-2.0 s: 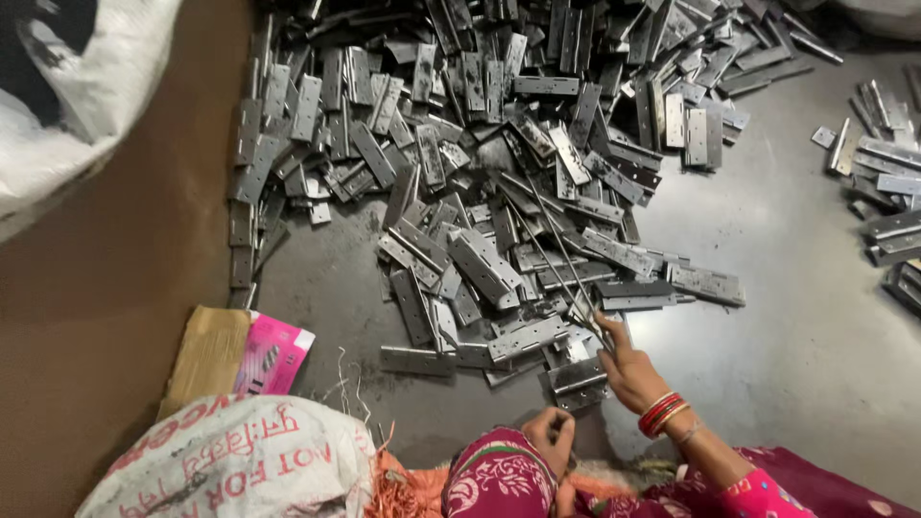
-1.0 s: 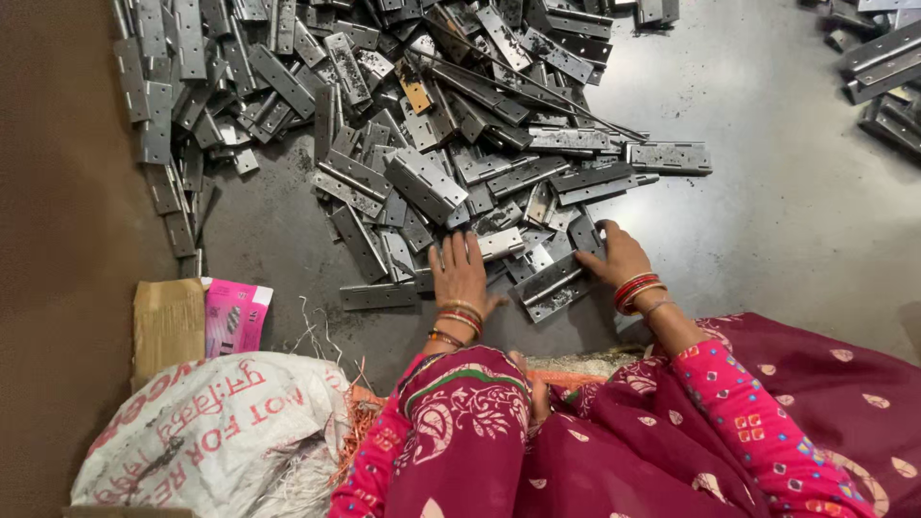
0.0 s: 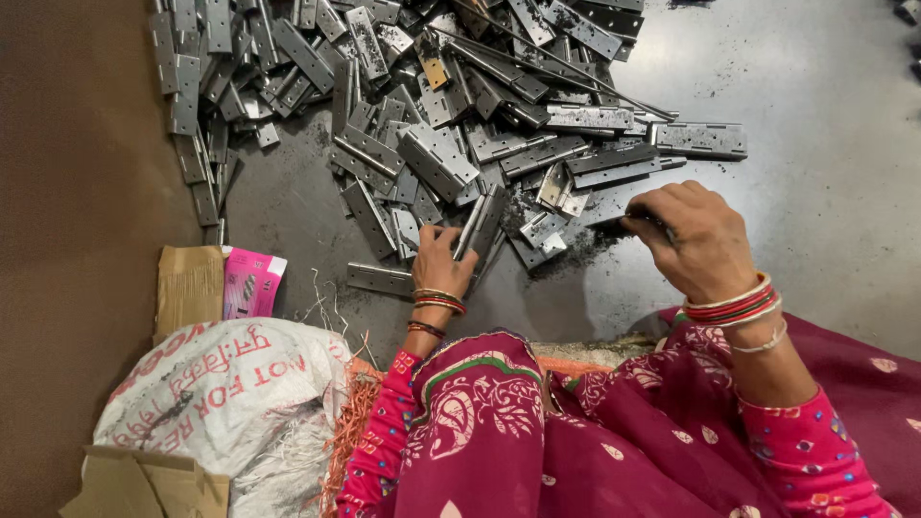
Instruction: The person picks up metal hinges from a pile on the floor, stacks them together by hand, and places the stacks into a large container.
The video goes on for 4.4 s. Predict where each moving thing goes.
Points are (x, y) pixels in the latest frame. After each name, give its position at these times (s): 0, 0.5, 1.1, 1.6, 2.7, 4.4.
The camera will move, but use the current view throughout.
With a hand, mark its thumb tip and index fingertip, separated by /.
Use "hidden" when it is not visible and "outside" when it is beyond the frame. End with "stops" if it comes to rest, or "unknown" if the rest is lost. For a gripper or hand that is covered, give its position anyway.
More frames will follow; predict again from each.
stack of steel hinges: (648, 223) (641, 236) (633, 237) (637, 226) (644, 235) hidden
steel hinge: (482, 226) (466, 211) (448, 218) (471, 215) (499, 224) hidden
left hand: (470, 251)/(456, 233) (464, 231)/(454, 221) (456, 234)/(444, 220) (490, 227)/(474, 225) (493, 255)/(476, 233) (473, 236)/(479, 213)
right hand: (624, 229)/(630, 221) (621, 255)/(623, 208) (631, 248)/(639, 211) (652, 224)/(653, 211) (643, 259)/(659, 247) (497, 273)/(487, 250)

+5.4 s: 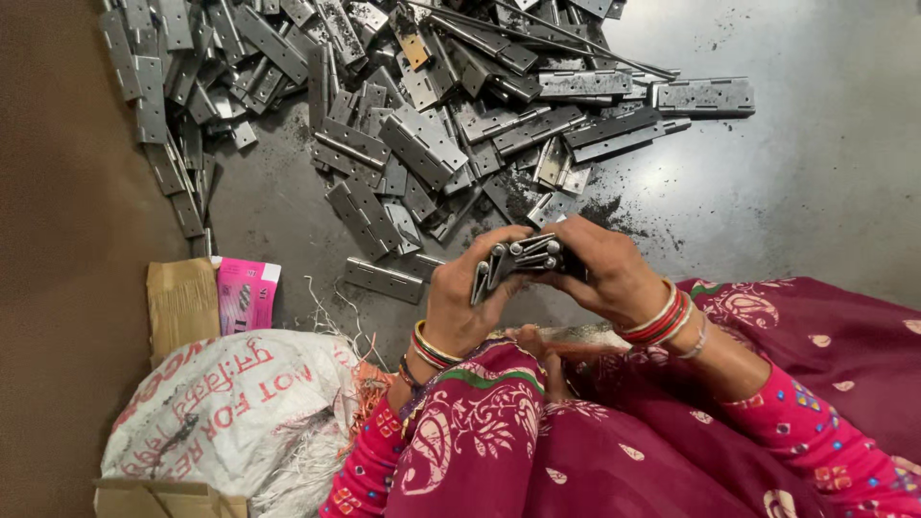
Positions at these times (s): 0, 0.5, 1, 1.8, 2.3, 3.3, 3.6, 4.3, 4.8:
stack of steel hinges: (527, 259) (527, 276) (516, 286) (529, 257) (578, 232) (741, 116) outside hidden hidden
steel hinge: (384, 279) (384, 279) (384, 279) (384, 279) (384, 279) (427, 300) (444, 280) (451, 265) (425, 234)
stack of steel hinges: hidden hidden hidden hidden hidden hidden hidden (501, 249) (515, 205)
left hand: (522, 287)/(507, 238) (521, 301)/(511, 256) (519, 302)/(510, 264) (526, 251)/(508, 240) (453, 269)/(457, 258) (432, 310)/(434, 287) (447, 289)/(440, 269) (464, 270)/(449, 249) (463, 241)/(463, 227)
right hand: (546, 279)/(542, 241) (542, 290)/(538, 258) (526, 298)/(517, 268) (535, 267)/(524, 242) (568, 230)/(558, 215) (734, 93)/(722, 95) outside (521, 260)/(511, 216) (534, 221)/(521, 214)

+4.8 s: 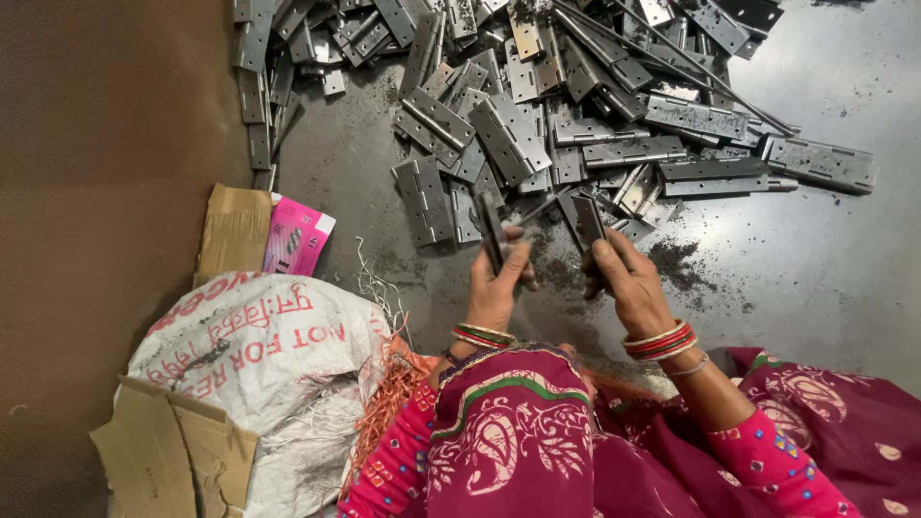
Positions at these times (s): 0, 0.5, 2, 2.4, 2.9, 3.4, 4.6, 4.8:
steel hinge: (491, 233) (479, 263) hidden hidden hidden hidden hidden hidden
stack of steel hinges: (584, 227) (603, 276) (607, 278) (591, 267) (617, 259) (605, 265) (582, 274) (586, 271)
steel hinge: (424, 201) (424, 201) (415, 186) (566, 241) hidden hidden hidden hidden
left hand: (524, 250)/(525, 234) (508, 270)/(501, 248) (450, 201)/(434, 205) (562, 264)/(556, 254) (569, 228)/(555, 226) (497, 141)/(513, 131) (507, 208)/(495, 198) (427, 131)/(399, 135)
right hand: (602, 249)/(586, 237) (564, 290)/(570, 261) (588, 254)/(587, 253) (587, 254)/(584, 251) (611, 242)/(611, 238) (596, 254)/(590, 249) (576, 273)/(562, 273) (570, 275)/(563, 278)

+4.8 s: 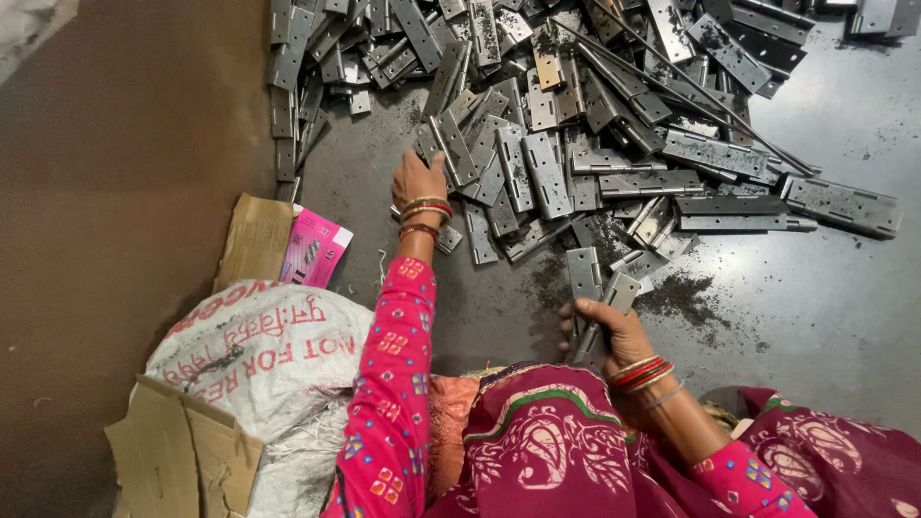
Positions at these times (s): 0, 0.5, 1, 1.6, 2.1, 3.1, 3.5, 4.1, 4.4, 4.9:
stack of steel hinges: (597, 299) (596, 304) (608, 299) (833, 254) outside hidden hidden hidden hidden hidden
steel hinge: (446, 150) (429, 182) (456, 229) hidden hidden hidden hidden hidden hidden hidden
steel hinge: (436, 230) (436, 230) (436, 230) (436, 230) (428, 236) (542, 266) (638, 277) (633, 293) hidden hidden
steel hinge: hidden hidden hidden hidden hidden (479, 159) (477, 157) (465, 220) (617, 269) hidden
steel hinge: (547, 176) (547, 176) (547, 176) (547, 176) (547, 176) (547, 176) (547, 176) (547, 176) (547, 176) (538, 156)
left hand: (447, 153)/(419, 155) (428, 200)/(420, 197) (440, 216)/(463, 216) (474, 253)/(479, 231) (413, 250)/(425, 221) (526, 259)/(524, 252) (484, 190)/(453, 174) (437, 203)/(433, 206) (601, 306)/(593, 289) (556, 182)/(522, 159)
right hand: (581, 303)/(573, 305) (582, 304)/(574, 300) (602, 289)/(588, 287) (891, 212)/(862, 212) outside (623, 276)/(625, 254) (649, 259)/(636, 255) (637, 259)/(615, 265) (634, 258)/(620, 260) (647, 255)/(644, 262)

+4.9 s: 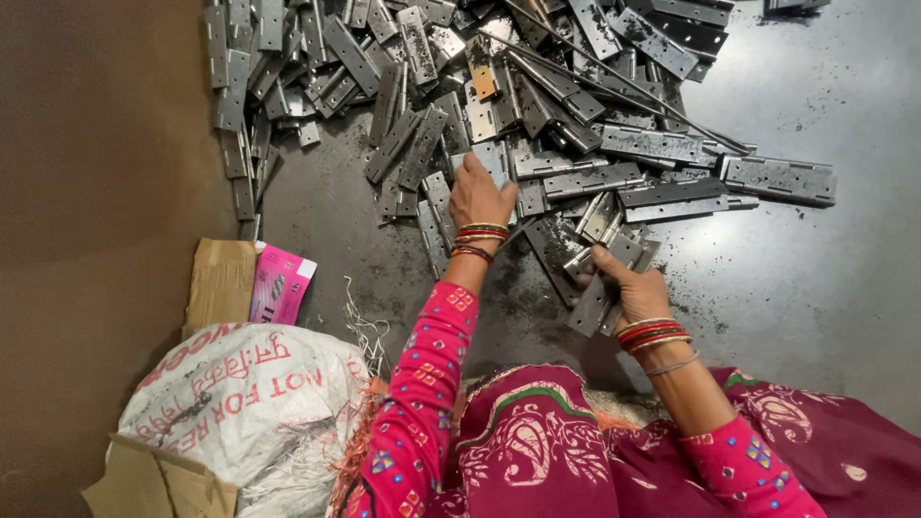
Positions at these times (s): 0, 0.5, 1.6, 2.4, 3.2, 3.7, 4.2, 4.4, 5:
stack of steel hinges: (610, 283) (615, 277) (665, 256) (757, 242) (750, 241) (683, 256) (829, 250) (811, 249) (813, 247)
steel hinge: (591, 181) (591, 181) (604, 179) (592, 178) (555, 183) hidden hidden hidden hidden
dark steel hinge: (672, 193) (672, 193) (672, 193) (672, 193) (672, 193) (672, 193) (677, 197) (684, 176) (624, 206)
left hand: (509, 187)/(473, 168) (470, 192)/(462, 186) (577, 195)/(574, 186) (579, 207)/(564, 188) (549, 187)/(536, 182) (662, 193)/(665, 179) (653, 210)/(647, 191) (657, 177)/(657, 177) (613, 198)/(620, 179)
right hand: (599, 249)/(600, 256) (604, 245)/(604, 249) (665, 225)/(663, 225) (774, 203)/(763, 204) (765, 201)/(754, 204) (704, 220)/(695, 213) (877, 225)/(864, 212) (856, 224)/(836, 208) (857, 222)/(839, 207)

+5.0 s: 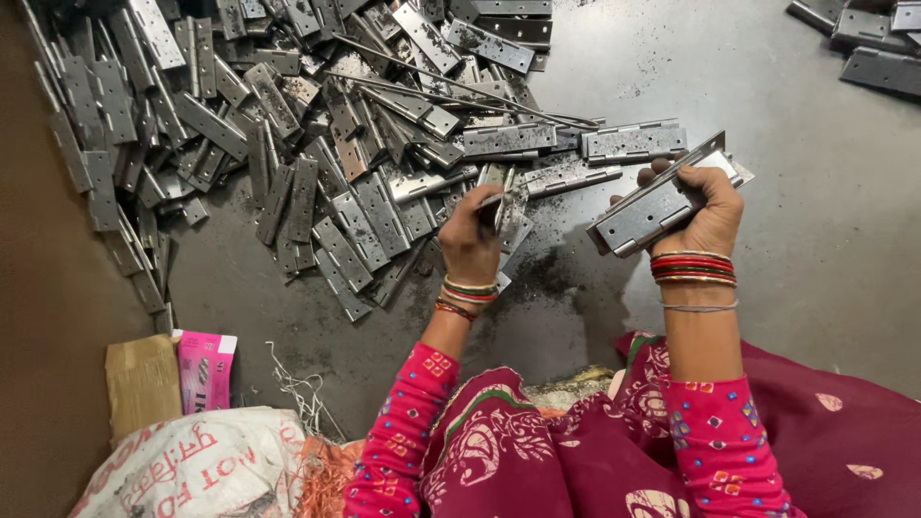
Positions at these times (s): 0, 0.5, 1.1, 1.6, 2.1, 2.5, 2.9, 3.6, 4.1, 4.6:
stack of steel hinges: (666, 200) (632, 208) (573, 231) (683, 184) outside hidden hidden hidden hidden hidden
dark steel hinge: (498, 204) (465, 181) (497, 182) (658, 175) hidden hidden hidden hidden hidden hidden
steel hinge: hidden hidden hidden (492, 208) (492, 208) (493, 207) (491, 194) (454, 216) (575, 213) (598, 197)
left hand: (489, 198)/(486, 181) (454, 200)/(451, 178) (519, 207)/(514, 188) (636, 239)/(624, 193) (467, 244)/(458, 221) (493, 245)/(475, 226) (506, 225)/(478, 207) (462, 206)/(458, 200) (508, 204)/(491, 188) (509, 201)/(493, 189)
right hand: (692, 170)/(678, 158) (651, 176)/(638, 170) (597, 182)/(575, 194) (754, 146)/(707, 143) outside (770, 64)/(783, 50) (595, 204)/(597, 196) (550, 217)/(555, 206) (552, 212)/(560, 217) (574, 199)/(583, 214)

